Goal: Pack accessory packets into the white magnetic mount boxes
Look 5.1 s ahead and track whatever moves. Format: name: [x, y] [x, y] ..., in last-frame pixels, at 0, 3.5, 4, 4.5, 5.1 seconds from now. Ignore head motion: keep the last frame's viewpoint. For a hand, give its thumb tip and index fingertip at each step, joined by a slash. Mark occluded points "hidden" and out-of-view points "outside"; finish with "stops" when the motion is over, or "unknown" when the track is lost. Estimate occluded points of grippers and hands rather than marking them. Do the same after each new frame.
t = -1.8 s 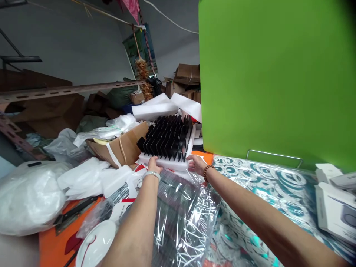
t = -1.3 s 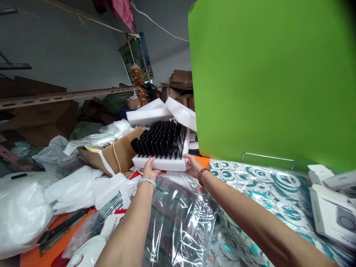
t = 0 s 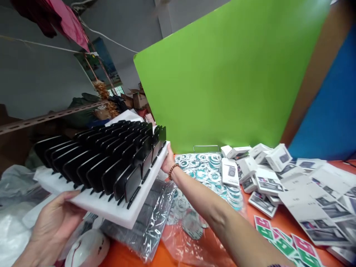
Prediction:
white foam tray of black mounts: [108, 169] [204, 181] stops
blue and white wiping cloth: hidden hidden hidden outside [277, 204]
right hand: [170, 145]/[158, 149] [283, 217]/[289, 212] outside unknown

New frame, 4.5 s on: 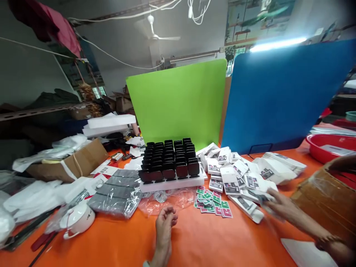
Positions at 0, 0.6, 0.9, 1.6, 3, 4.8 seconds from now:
blue and white wiping cloth: [238, 187] [195, 165] [205, 163] outside outside [188, 169]
black folding magnetic mount: [194, 169] [192, 171] [197, 184] outside outside outside
left hand: [175, 212]/[172, 209] [175, 249]/[172, 246] [173, 250]/[174, 251] outside outside unknown

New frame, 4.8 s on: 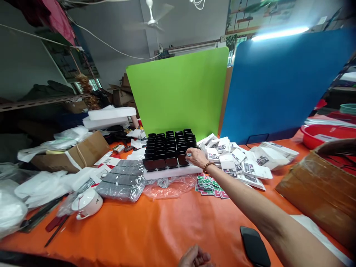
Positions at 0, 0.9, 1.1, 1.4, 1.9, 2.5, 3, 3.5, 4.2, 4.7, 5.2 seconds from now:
blue and white wiping cloth: [190, 156] [192, 241] [198, 219] [230, 238] [191, 255] [251, 248] [217, 189] [175, 159] [193, 215] [209, 221] [175, 250]
black folding magnetic mount: [184, 159] [198, 238] outside [212, 259] [222, 252] [231, 246] [234, 247] [233, 249] stops
black folding magnetic mount: hidden hidden hidden hidden hidden hidden [183, 156] [171, 162] [189, 240] [197, 254] hidden
right hand: [186, 157]/[186, 155] [197, 238]/[194, 237] [197, 218]/[198, 226] [212, 212]/[212, 223] outside/[192, 264] [233, 238]/[231, 236] [214, 189]/[217, 193] [173, 159]/[171, 158] [186, 222]/[185, 219] [193, 203]/[199, 213] outside/[177, 263]

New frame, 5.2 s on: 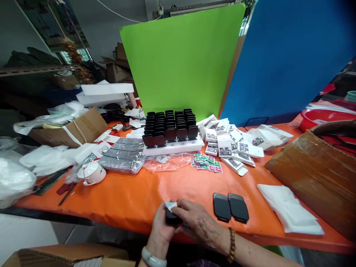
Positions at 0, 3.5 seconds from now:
blue and white wiping cloth: [171, 207] [185, 205]
right hand: [178, 221]/[173, 216] [178, 207]/[172, 205]

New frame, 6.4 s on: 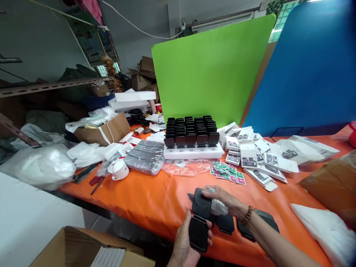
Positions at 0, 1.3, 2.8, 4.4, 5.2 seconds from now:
blue and white wiping cloth: hidden [195, 207] hidden [252, 223] [226, 144]
black folding magnetic mount: [200, 219] [181, 210] [184, 205] stops
black folding magnetic mount: hidden hidden [198, 204] [241, 203] [254, 194]
left hand: [190, 209]/[201, 216] [183, 209]/[180, 208] [192, 196]/[204, 201] [217, 212]/[222, 215] unknown

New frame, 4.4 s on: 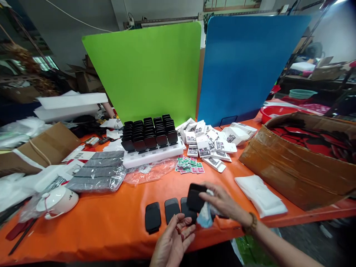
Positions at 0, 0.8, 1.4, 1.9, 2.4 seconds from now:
blue and white wiping cloth: [206, 214] [183, 143] [180, 139] [185, 149] [179, 194]
black folding magnetic mount: [196, 197] [208, 183] stops
black folding magnetic mount: hidden [170, 137] [171, 138] [174, 159] [171, 217]
right hand: [200, 195]/[195, 191] [182, 145]/[181, 142] [175, 136]/[174, 137] [175, 142]/[178, 142] [168, 197]/[169, 200]

